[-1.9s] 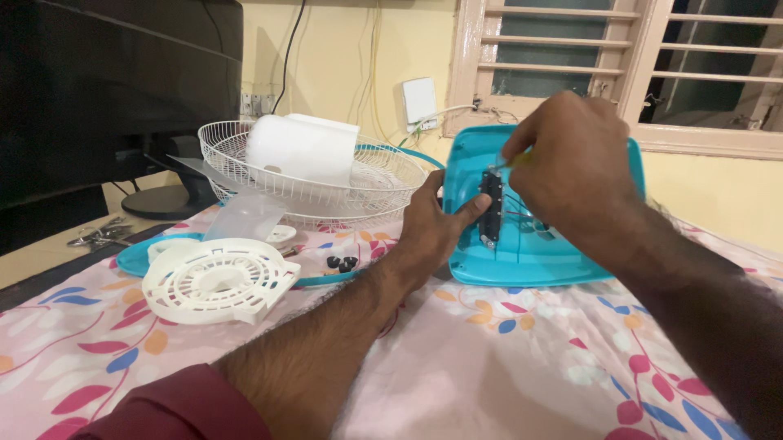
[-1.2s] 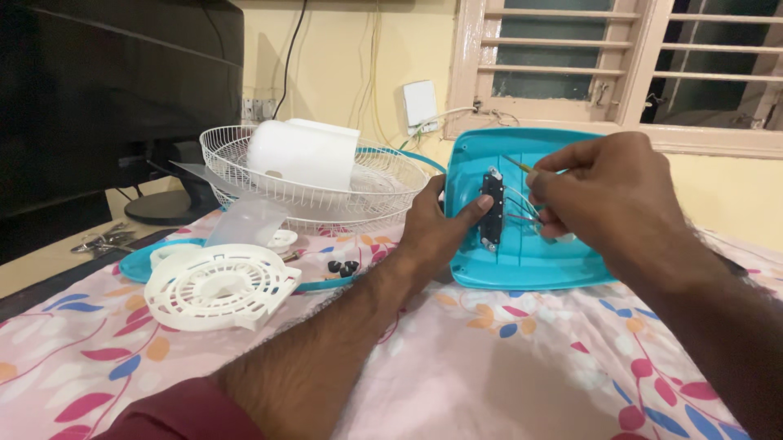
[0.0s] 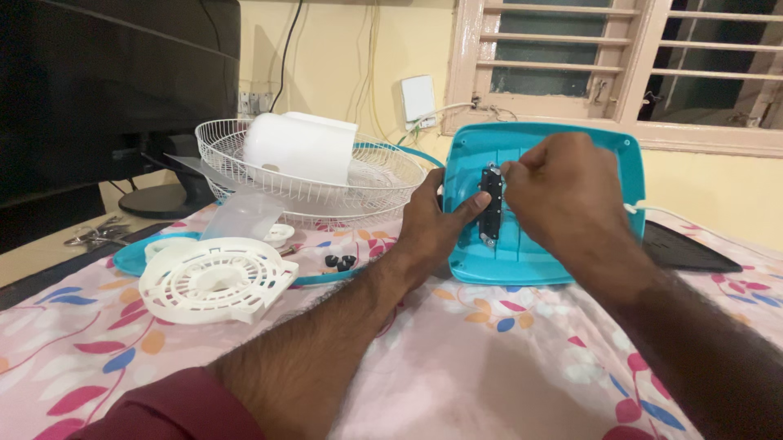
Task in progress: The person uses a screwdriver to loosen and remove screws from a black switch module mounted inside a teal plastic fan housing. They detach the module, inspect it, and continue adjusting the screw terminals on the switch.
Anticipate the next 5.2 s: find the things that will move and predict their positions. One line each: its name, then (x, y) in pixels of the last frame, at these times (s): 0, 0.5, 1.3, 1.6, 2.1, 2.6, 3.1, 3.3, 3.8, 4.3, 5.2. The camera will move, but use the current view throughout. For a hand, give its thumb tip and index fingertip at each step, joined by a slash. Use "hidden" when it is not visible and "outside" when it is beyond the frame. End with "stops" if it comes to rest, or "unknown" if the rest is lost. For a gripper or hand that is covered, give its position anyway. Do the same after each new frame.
yellow-handled screwdriver: (514, 169) (523, 165) (519, 163) (532, 169) (514, 175) (518, 164) (515, 164) (513, 167) (521, 157) (510, 167) (529, 166)
right hand: (506, 166)/(520, 183) (523, 181)/(520, 162) (513, 165)/(524, 150) (512, 167)/(530, 181) (517, 180)/(533, 221) (518, 171)/(517, 169) (524, 159)/(536, 190) (521, 169)/(537, 191) (511, 163)/(526, 145) (513, 159)/(541, 195) (517, 171)/(528, 160)

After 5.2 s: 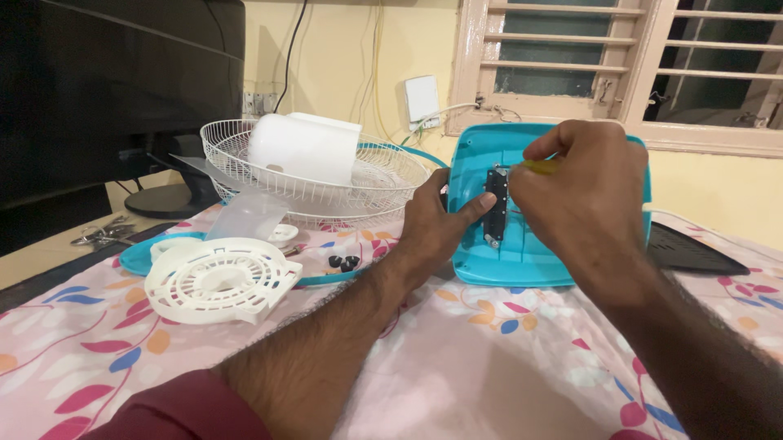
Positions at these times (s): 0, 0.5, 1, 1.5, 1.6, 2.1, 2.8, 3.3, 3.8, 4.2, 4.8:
yellow-handled screwdriver: (538, 167) (514, 169) (539, 170) (532, 162) (534, 163) (517, 166) (533, 160) (517, 168) (546, 151) (516, 168) (539, 168)
right hand: (526, 172)/(537, 161) (532, 163)/(540, 204) (526, 172)/(547, 180) (533, 177)/(542, 153) (532, 178)/(543, 159) (534, 161)/(545, 194) (511, 168)/(523, 159) (531, 154)/(541, 201) (520, 160)/(536, 155) (527, 153)/(540, 166) (518, 174)/(535, 160)

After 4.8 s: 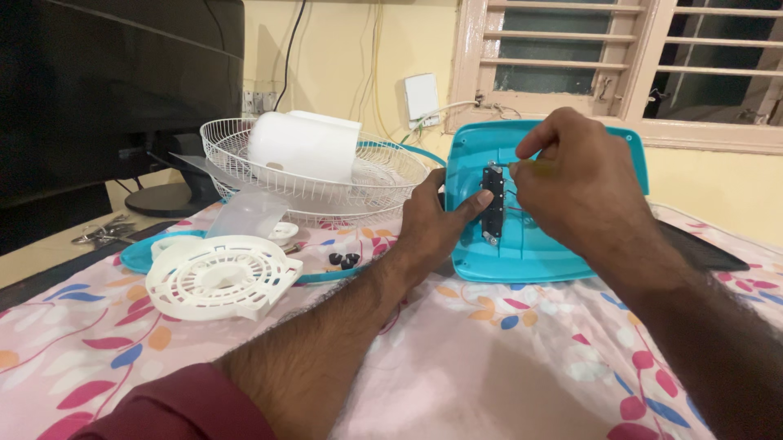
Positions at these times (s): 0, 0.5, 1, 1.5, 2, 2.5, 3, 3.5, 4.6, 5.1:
yellow-handled screwdriver: (536, 165) (552, 159) (523, 168) (538, 161) (539, 169) (516, 165) (516, 176) (521, 168) (537, 175) (567, 174)
small metal screw: (492, 164) (493, 164) (495, 165) (494, 165) (494, 164) hidden hidden hidden (491, 177) (437, 209)
left hand: (489, 194)/(464, 183) (490, 195)/(466, 180) (492, 197)/(470, 181) (491, 197)/(468, 183) (491, 198)/(463, 182) (492, 196)/(464, 181) (493, 197)/(467, 186) (494, 196)/(467, 180) (486, 183)/(481, 179) (424, 166)/(418, 165)
right hand: (515, 171)/(533, 157) (525, 149)/(531, 156) (523, 168)/(539, 201) (530, 176)/(523, 153) (539, 183)/(550, 169) (492, 160)/(509, 171) (498, 172)/(515, 156) (502, 163)/(516, 160) (496, 177)/(498, 193) (528, 173)/(529, 183)

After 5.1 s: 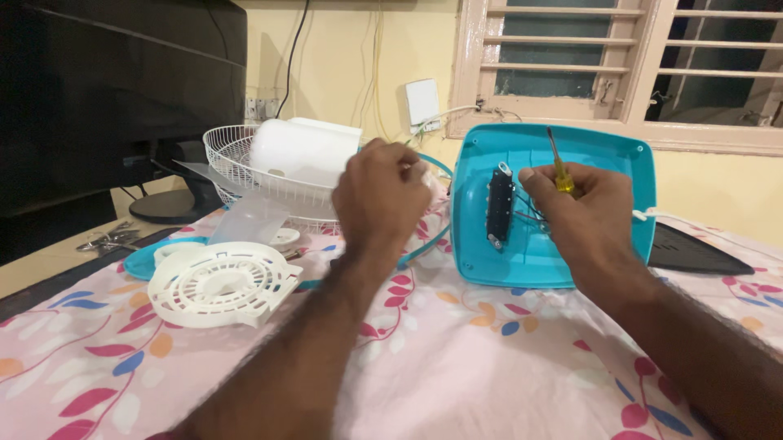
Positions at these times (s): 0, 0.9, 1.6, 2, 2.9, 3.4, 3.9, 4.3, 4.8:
yellow-handled screwdriver: (563, 178) (561, 182) (549, 193) (547, 251) (541, 283) (545, 286) (548, 285) (543, 277) (510, 259)
small metal screw: (434, 214) (361, 258) hidden hidden hidden hidden hidden hidden hidden
left hand: (420, 171)/(415, 170) (360, 249)/(363, 244) (503, 223)/(476, 208) (502, 221)/(493, 215) (490, 221)/(478, 216) stops
right hand: (524, 177)/(526, 187) (524, 187)/(528, 191) (519, 207)/(518, 215) (540, 256)/(529, 279) (527, 275)/(535, 297) (529, 271)/(540, 300) (526, 269)/(540, 293) (525, 258)/(533, 281) (504, 268)/(528, 277)

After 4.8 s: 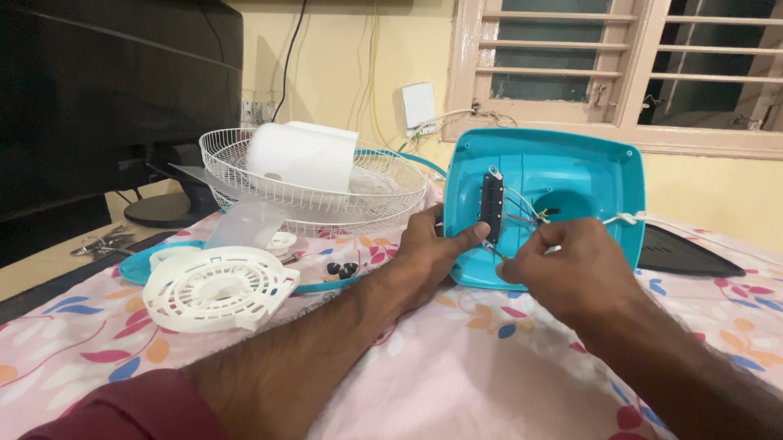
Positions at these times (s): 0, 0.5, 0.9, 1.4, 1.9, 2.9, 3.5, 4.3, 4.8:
yellow-handled screwdriver: (507, 262) (516, 258) (526, 272) (510, 259) (511, 254) (510, 252) (526, 251) (505, 247) (516, 253)
left hand: (488, 225)/(475, 215) (489, 226)/(478, 218) (489, 225)/(476, 215) (489, 226)/(476, 217) (488, 227)/(475, 218) (490, 225)/(480, 220) (490, 227)/(479, 219) (486, 223)/(449, 218) (487, 224)/(442, 216)
right hand: (501, 270)/(524, 279) (511, 267)/(513, 259) (524, 261)/(523, 282) (517, 258)/(523, 267) (511, 258)/(518, 253) (518, 242)/(534, 235) (500, 259)/(507, 211) (507, 238)/(521, 240) (488, 257)/(513, 229)

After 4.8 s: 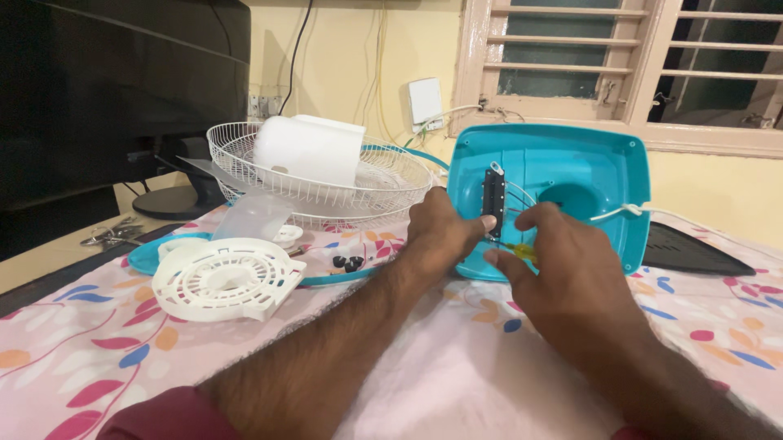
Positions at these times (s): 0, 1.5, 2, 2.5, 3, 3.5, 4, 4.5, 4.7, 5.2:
yellow-handled screwdriver: (524, 251) (519, 247) (536, 248) (545, 254) (536, 253) (539, 254) (538, 254) (573, 234) (540, 227) (536, 225)
right hand: (495, 254)/(521, 226) (520, 243)/(537, 222) (516, 254)/(530, 230) (519, 252)/(539, 244) (518, 251)/(534, 243) (517, 249)/(522, 222) (535, 271)/(517, 246) (551, 236)/(562, 241) (517, 237)/(514, 259) (506, 240)/(496, 252)

